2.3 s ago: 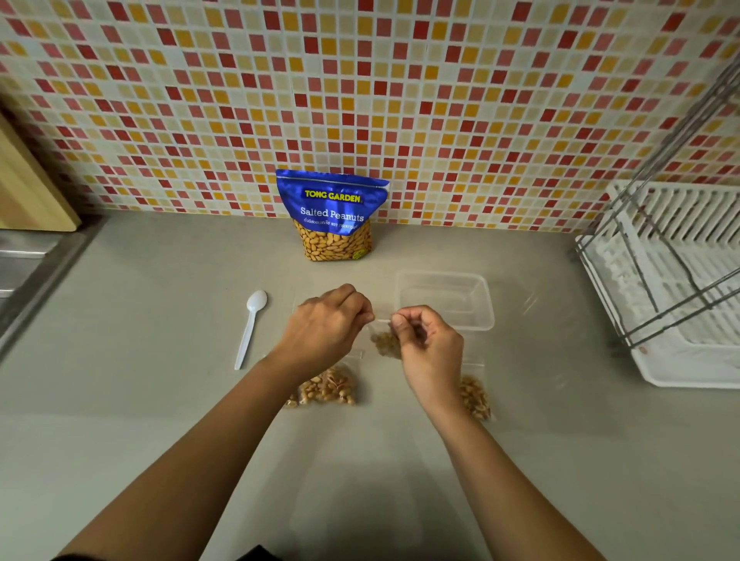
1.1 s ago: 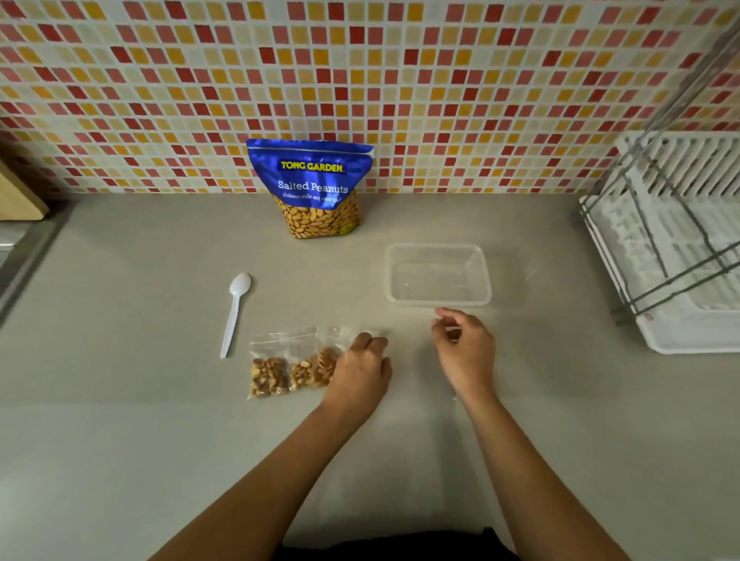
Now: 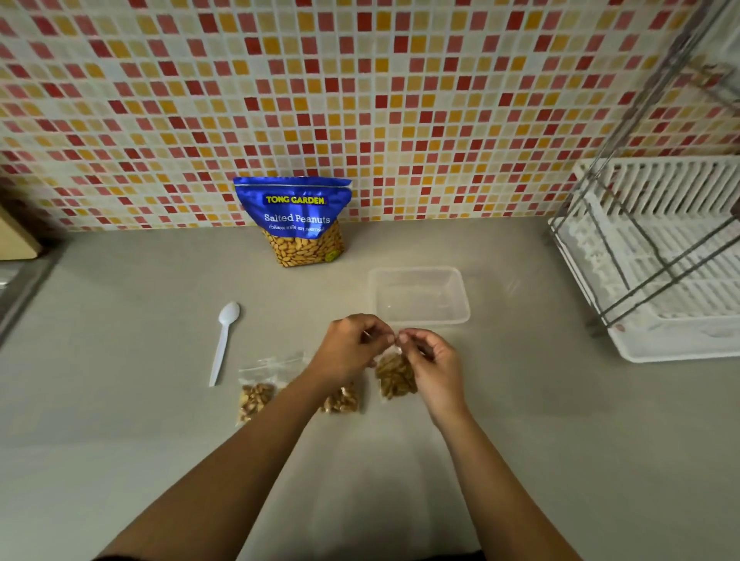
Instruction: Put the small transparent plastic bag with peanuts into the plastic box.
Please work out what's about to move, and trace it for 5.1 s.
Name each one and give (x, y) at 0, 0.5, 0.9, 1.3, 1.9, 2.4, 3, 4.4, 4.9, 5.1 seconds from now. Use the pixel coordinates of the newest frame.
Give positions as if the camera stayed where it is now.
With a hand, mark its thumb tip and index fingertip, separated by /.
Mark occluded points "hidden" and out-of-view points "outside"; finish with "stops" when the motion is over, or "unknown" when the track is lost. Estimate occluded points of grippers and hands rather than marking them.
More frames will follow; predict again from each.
small clear bag of peanuts: (395, 371) (393, 358) (388, 367) (382, 376) (376, 387) (376, 387) (376, 387) (376, 387) (375, 384) (382, 383)
clear plastic box: (419, 298) (419, 298) (419, 298) (419, 298) (419, 298) (414, 297) (318, 307) (316, 313) stops
clear plastic lid: (419, 295) (419, 295) (419, 295) (419, 295) (419, 295) (414, 294) (317, 303) (403, 300) stops
left hand: (392, 336)/(392, 337) (382, 321)/(384, 322) (365, 332)/(364, 333) (369, 379)/(360, 359) (361, 349)/(354, 339) (364, 301)/(361, 287) (262, 313)/(262, 302) (256, 315)/(259, 292) (253, 325)/(256, 316) (254, 324)/(256, 317)
right hand: (400, 337)/(399, 333) (406, 324)/(401, 327) (402, 332)/(399, 337) (399, 345)/(395, 351) (433, 332)/(431, 321) (455, 309)/(457, 302) (356, 315)/(366, 302) (408, 326)/(441, 314) (373, 382)/(384, 360) (379, 383)/(378, 364)

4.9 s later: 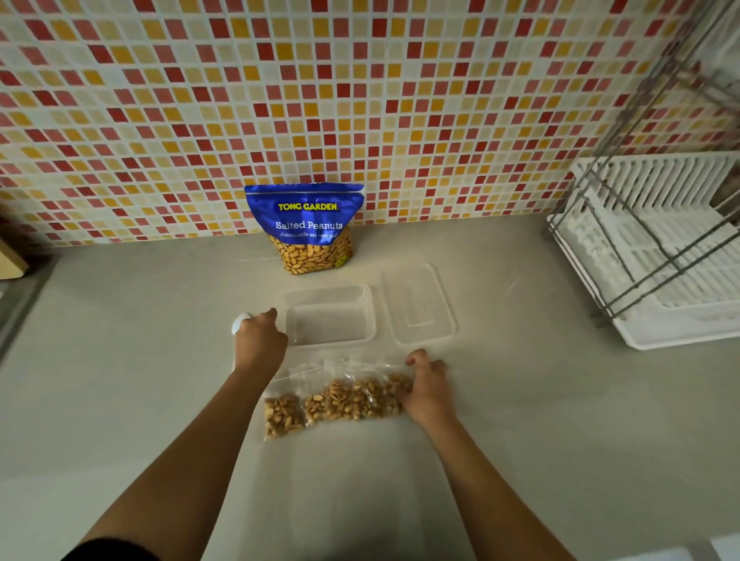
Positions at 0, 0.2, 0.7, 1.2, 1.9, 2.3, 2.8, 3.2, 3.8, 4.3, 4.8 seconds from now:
small clear bag of peanuts: (398, 387) (406, 387) (361, 306) (342, 325) (343, 327) (343, 327) (343, 327) (343, 327) (343, 327) (343, 327) hidden
small clear bag of peanuts: (369, 392) (369, 392) (369, 392) (369, 392) (371, 388) (390, 385) (344, 319) (335, 323) (328, 328) stops
small clear bag of peanuts: (283, 408) (283, 408) (283, 408) (283, 408) (280, 406) (279, 408) (286, 320) (305, 328) (295, 330) (295, 330) hidden
small clear bag of peanuts: (314, 400) (314, 400) (314, 400) (314, 400) (314, 400) (314, 400) (314, 400) (314, 400) (314, 400) (314, 404) (291, 332)
small clear bag of peanuts: (339, 392) (339, 392) (339, 392) (339, 392) (339, 392) (339, 392) (339, 392) (339, 392) (339, 392) (344, 396) (348, 333)
left hand: (272, 336)/(273, 327) (273, 335)/(273, 327) (272, 336)/(274, 330) (273, 335)/(274, 329) (292, 406)/(271, 389) (287, 419)/(282, 397) (284, 321)/(283, 301) (293, 330)/(297, 319) (285, 347)/(287, 342) (313, 412)/(314, 406) (280, 344)/(281, 331)
right hand: (397, 386)/(405, 363) (404, 387)/(401, 368) (365, 310)/(365, 282) (355, 321)/(351, 311) (363, 399)/(382, 376) (383, 408)/(382, 381) (342, 329)/(336, 305) (334, 331)/(330, 303) (344, 345)/(342, 326) (338, 421)/(346, 390) (345, 349)/(351, 315)

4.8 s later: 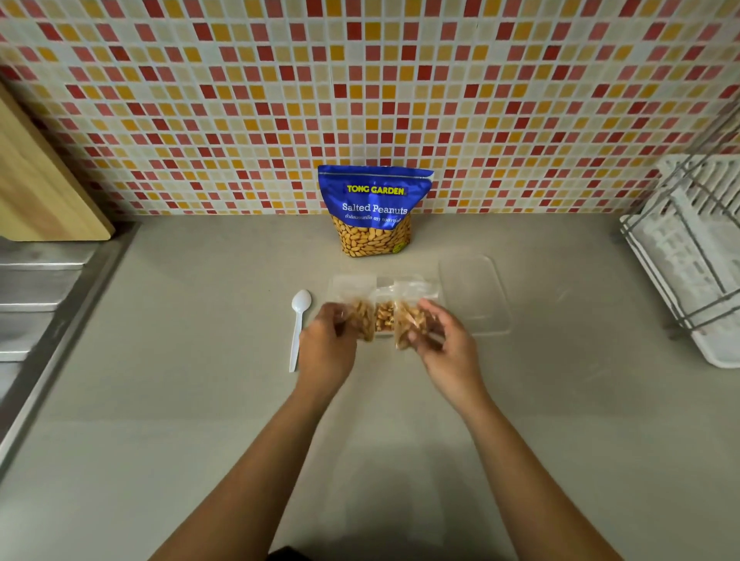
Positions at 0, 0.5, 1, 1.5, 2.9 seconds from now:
small clear bag of peanuts: (410, 317) (393, 309) (394, 317) stops
clear plastic lid: (475, 295) (475, 295) (475, 295) (475, 295) (384, 316)
left hand: (345, 321)/(345, 308) (359, 317)/(350, 276) (357, 322)/(367, 296) (339, 308)/(327, 294) (334, 303)/(331, 301)
right hand: (407, 332)/(414, 300) (398, 321)/(398, 296) (394, 329)/(390, 304) (442, 286)/(451, 261) (430, 294)/(433, 287)

